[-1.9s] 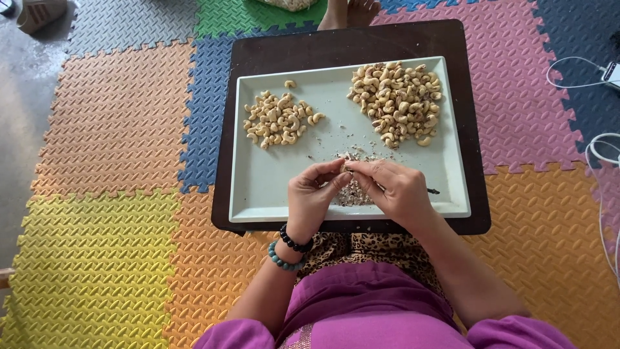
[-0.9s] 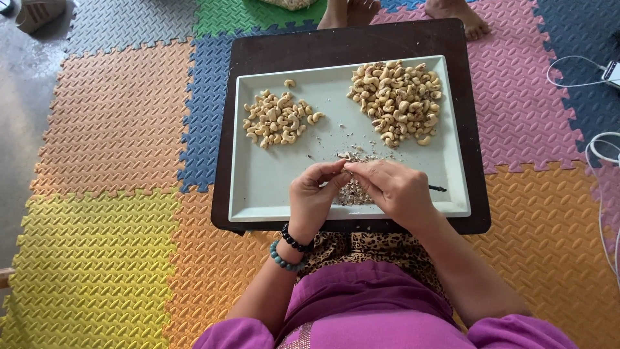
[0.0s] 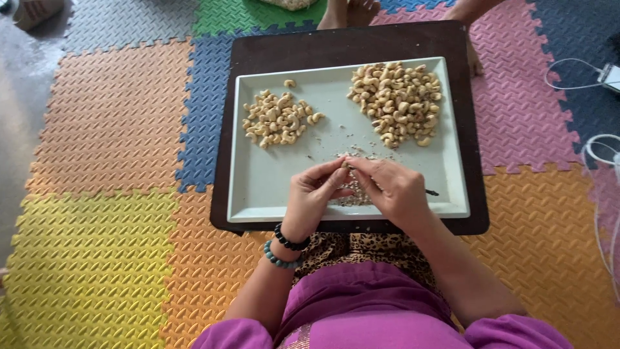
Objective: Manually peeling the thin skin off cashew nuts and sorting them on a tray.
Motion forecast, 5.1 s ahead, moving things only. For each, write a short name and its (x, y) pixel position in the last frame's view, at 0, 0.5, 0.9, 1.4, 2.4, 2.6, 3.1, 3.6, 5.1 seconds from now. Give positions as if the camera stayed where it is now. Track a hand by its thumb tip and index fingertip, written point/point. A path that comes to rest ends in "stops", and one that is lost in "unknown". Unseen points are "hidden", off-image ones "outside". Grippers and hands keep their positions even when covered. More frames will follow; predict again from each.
cashew nut: hidden hidden hidden hidden hidden hidden (350, 153) (343, 165) (344, 167)
left hand: (343, 172)/(343, 158) (343, 171)/(345, 160) (342, 169)/(344, 159) (341, 168)/(341, 152) (337, 99)/(341, 87) (359, 107)/(362, 101) (344, 154)/(347, 146) (338, 164)/(341, 157) (338, 169)/(342, 159)
right hand: (355, 172)/(346, 160) (353, 172)/(348, 162) (355, 172)/(352, 160) (362, 166)/(356, 157) (348, 182)/(339, 175) (348, 182)/(341, 173) (363, 161)/(359, 151) (349, 170)/(345, 162) (357, 174)/(351, 165)

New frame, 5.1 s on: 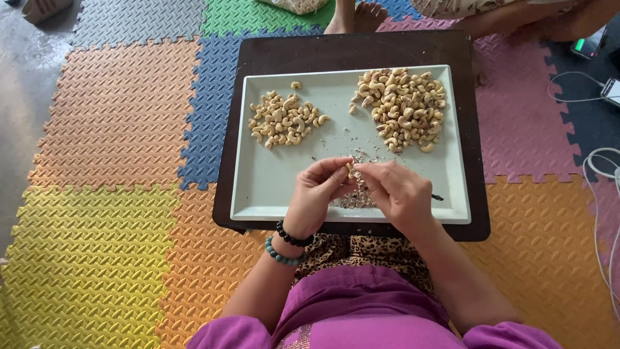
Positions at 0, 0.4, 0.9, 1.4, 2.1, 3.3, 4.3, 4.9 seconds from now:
small black-handled knife: (394, 184) (388, 188) (389, 188) (389, 186) (388, 186) (390, 185) (401, 172) (391, 182)
cashew nut: (350, 169) (347, 170) (347, 170) (349, 167) (349, 171) (342, 168) hidden (315, 137)
left hand: (344, 170)/(348, 162) (340, 168)/(344, 162) (340, 169)/(345, 162) (352, 180)/(349, 158) (355, 180)/(347, 158) (349, 180)/(344, 157) (350, 133)/(356, 124) (354, 169)/(355, 153)
right hand: (363, 176)/(358, 167) (358, 177)/(352, 169) (358, 176)/(352, 168) (361, 172)/(354, 162) (358, 173)/(355, 162) (361, 171)/(358, 164) (381, 158)/(380, 143) (365, 171)/(364, 157)

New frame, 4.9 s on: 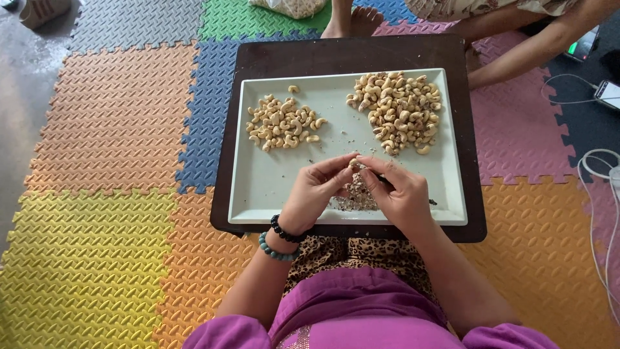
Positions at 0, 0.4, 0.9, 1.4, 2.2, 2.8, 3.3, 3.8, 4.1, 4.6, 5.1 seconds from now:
left hand: (352, 171)/(353, 155) (352, 177)/(352, 160) (349, 174)/(350, 160) (349, 179)/(350, 164) (348, 177)/(349, 162) (348, 177)/(351, 164) (346, 170)/(351, 171) (350, 173)/(354, 169) (356, 181)/(350, 167) (354, 181)/(347, 165) (348, 174)/(343, 160)

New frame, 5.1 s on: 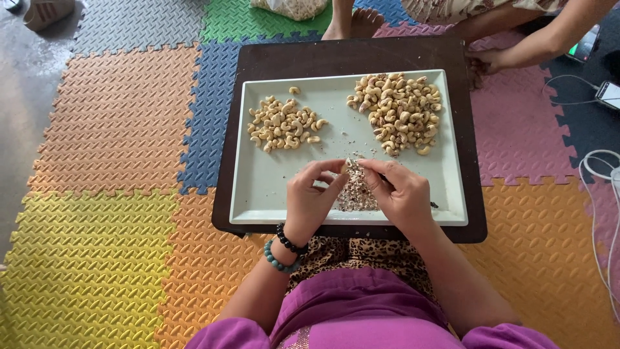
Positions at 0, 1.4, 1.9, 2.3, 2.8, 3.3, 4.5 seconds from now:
left hand: (347, 174)/(342, 161) (354, 167)/(352, 149) (354, 163)/(352, 147) (358, 165)/(355, 150) (361, 168)/(356, 155) stops

